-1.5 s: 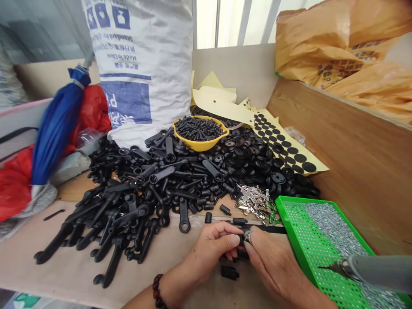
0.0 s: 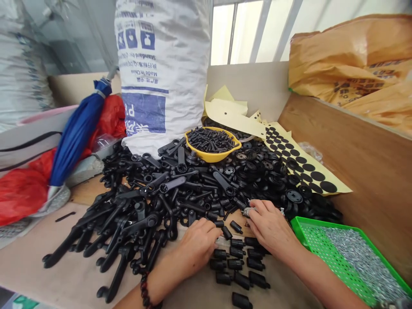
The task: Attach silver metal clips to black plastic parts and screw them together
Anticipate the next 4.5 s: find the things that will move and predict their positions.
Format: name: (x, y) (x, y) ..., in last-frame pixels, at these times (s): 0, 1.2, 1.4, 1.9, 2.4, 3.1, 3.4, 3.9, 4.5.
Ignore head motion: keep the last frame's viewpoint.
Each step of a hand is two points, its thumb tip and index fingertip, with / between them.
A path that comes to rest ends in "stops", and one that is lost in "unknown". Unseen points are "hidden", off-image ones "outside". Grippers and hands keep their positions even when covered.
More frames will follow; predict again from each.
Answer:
small black plastic cylinder: hidden hidden (230, 223) (235, 227) (247, 240) (250, 249) (252, 251) (257, 256) (255, 257)
left hand: (213, 241)/(221, 242) (228, 228)/(232, 230) (224, 226)/(234, 222) (238, 235)/(239, 227) (257, 250)/(254, 240) (254, 256)/(260, 247) (255, 257)/(261, 248) (256, 259)/(264, 253) (258, 261)/(268, 259)
right hand: (250, 216)/(249, 220) (241, 212)/(237, 213) (243, 213)/(236, 211) (247, 215)/(240, 208) (256, 233)/(250, 233) (267, 257)/(265, 266) (268, 257)/(263, 264) (267, 258)/(266, 270) (271, 262)/(266, 273)

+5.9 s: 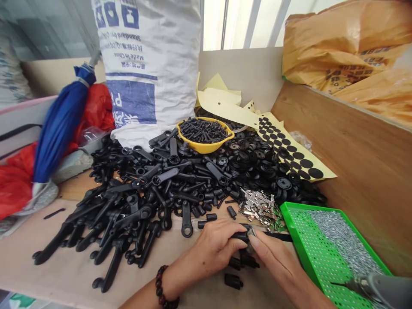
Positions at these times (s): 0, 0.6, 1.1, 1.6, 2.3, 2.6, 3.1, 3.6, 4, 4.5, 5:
small black plastic cylinder: (241, 237) (243, 241) (240, 236) (240, 239) (240, 244) (240, 244) (242, 243) (239, 242) (239, 241) (245, 227) (245, 226)
left hand: (246, 240)/(252, 238) (248, 245)/(251, 240) (243, 241)/(250, 236) (242, 245)/(250, 238) (244, 251)/(252, 247) (245, 247)/(252, 245) (245, 246)/(253, 243) (244, 249)/(252, 245) (243, 247)/(250, 245) (235, 228)/(241, 229) (226, 220)/(232, 221)
right hand: (251, 239)/(248, 253) (250, 237)/(249, 254) (251, 239)/(250, 253) (253, 243)/(256, 260) (255, 250)/(255, 263) (252, 247)/(249, 262) (252, 242)/(250, 259) (254, 246)/(252, 259) (252, 246)/(250, 260) (259, 231)/(266, 246) (263, 227)/(270, 242)

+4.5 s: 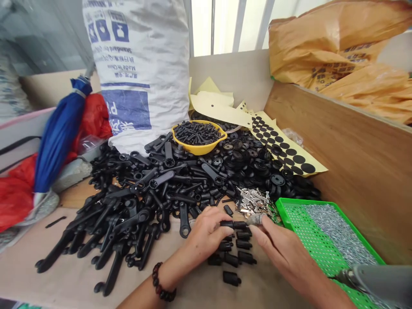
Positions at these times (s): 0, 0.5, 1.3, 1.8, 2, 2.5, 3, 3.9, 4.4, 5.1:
small black plastic cylinder: hidden hidden hidden hidden hidden (237, 196) (244, 219) (252, 236) (250, 235) (249, 237)
left hand: (230, 227)/(236, 227) (223, 219)/(228, 220) (218, 200)/(219, 204) (231, 228)/(237, 230) (227, 202)/(230, 205) (229, 196)/(238, 195) (246, 215)/(241, 213) (257, 238)/(254, 233) (255, 238)/(251, 234) (248, 240)/(252, 239)
right hand: (251, 228)/(259, 241) (256, 224)/(263, 238) (252, 217)/(260, 230) (252, 228)/(252, 240) (258, 224)/(258, 236) (266, 223)/(267, 237) (267, 228)/(263, 237) (266, 239)/(263, 250) (262, 238)/(259, 255) (257, 244)/(252, 245)

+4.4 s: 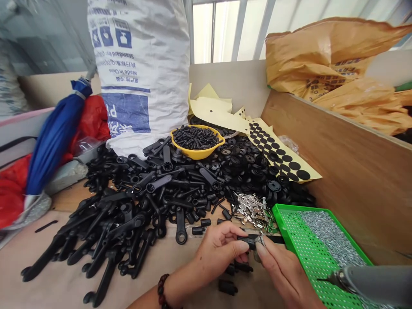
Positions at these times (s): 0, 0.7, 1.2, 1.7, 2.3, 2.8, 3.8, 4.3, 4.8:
small black plastic cylinder: (247, 243) (246, 244) (249, 251) (246, 248) (242, 250) (244, 255) (242, 248) (241, 250) (260, 279)
left hand: (253, 246)/(248, 241) (245, 248)/(250, 247) (252, 249)/(247, 248) (246, 253)/(251, 248) (247, 253)/(252, 248) (247, 256)/(254, 253) (251, 257)/(254, 252) (248, 258)/(253, 254) (261, 286)/(262, 279)
right hand: (259, 246)/(257, 264) (254, 252)/(250, 253) (259, 253)/(256, 264) (256, 251)/(248, 256) (255, 254)/(249, 266) (253, 252)/(248, 265) (254, 253)/(253, 269) (254, 254)/(254, 272) (275, 261)/(288, 281)

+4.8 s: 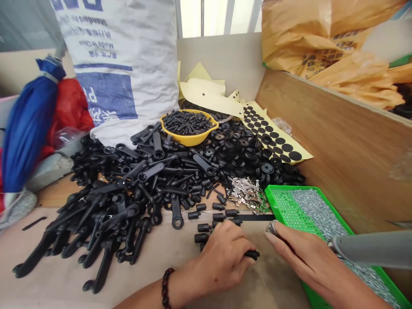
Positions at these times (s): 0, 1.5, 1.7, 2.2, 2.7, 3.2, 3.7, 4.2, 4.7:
small black plastic cylinder: (252, 255) (253, 265) (249, 265) (240, 257) stops
left hand: (253, 260)/(254, 254) (250, 267)/(247, 268) (249, 261)/(241, 260) (217, 194)/(217, 196) (225, 197)/(224, 200) (240, 220)/(238, 222) (242, 219)/(241, 223) (195, 202)/(196, 204) (197, 200)/(197, 202)
right hand: (266, 237)/(277, 254) (265, 235)/(272, 250) (258, 227)/(263, 239) (245, 209)/(250, 221) (243, 203)/(247, 213) (241, 217)/(245, 225) (249, 223)/(244, 226) (247, 218)/(253, 231) (248, 218)/(256, 233)

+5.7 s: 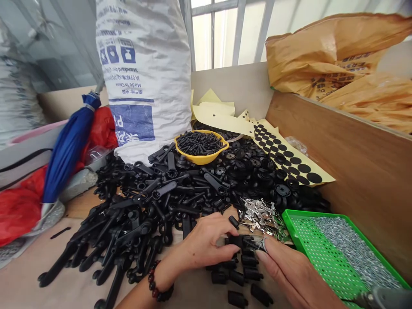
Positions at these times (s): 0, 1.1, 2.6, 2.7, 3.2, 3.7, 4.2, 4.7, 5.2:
small black plastic cylinder: (234, 242) (250, 256) (250, 256) (249, 255) (245, 255) (244, 254) (229, 234) (231, 231) (231, 231)
left hand: (234, 245)/(239, 242) (254, 261)/(256, 254) (248, 258)/(255, 253) (249, 258)/(254, 252) (247, 259)/(251, 254) (249, 255)/(255, 251) (233, 238)/(239, 235) (219, 240)/(226, 247) (216, 226)/(222, 229)
right hand: (261, 253)/(258, 263) (265, 264)/(266, 274) unknown

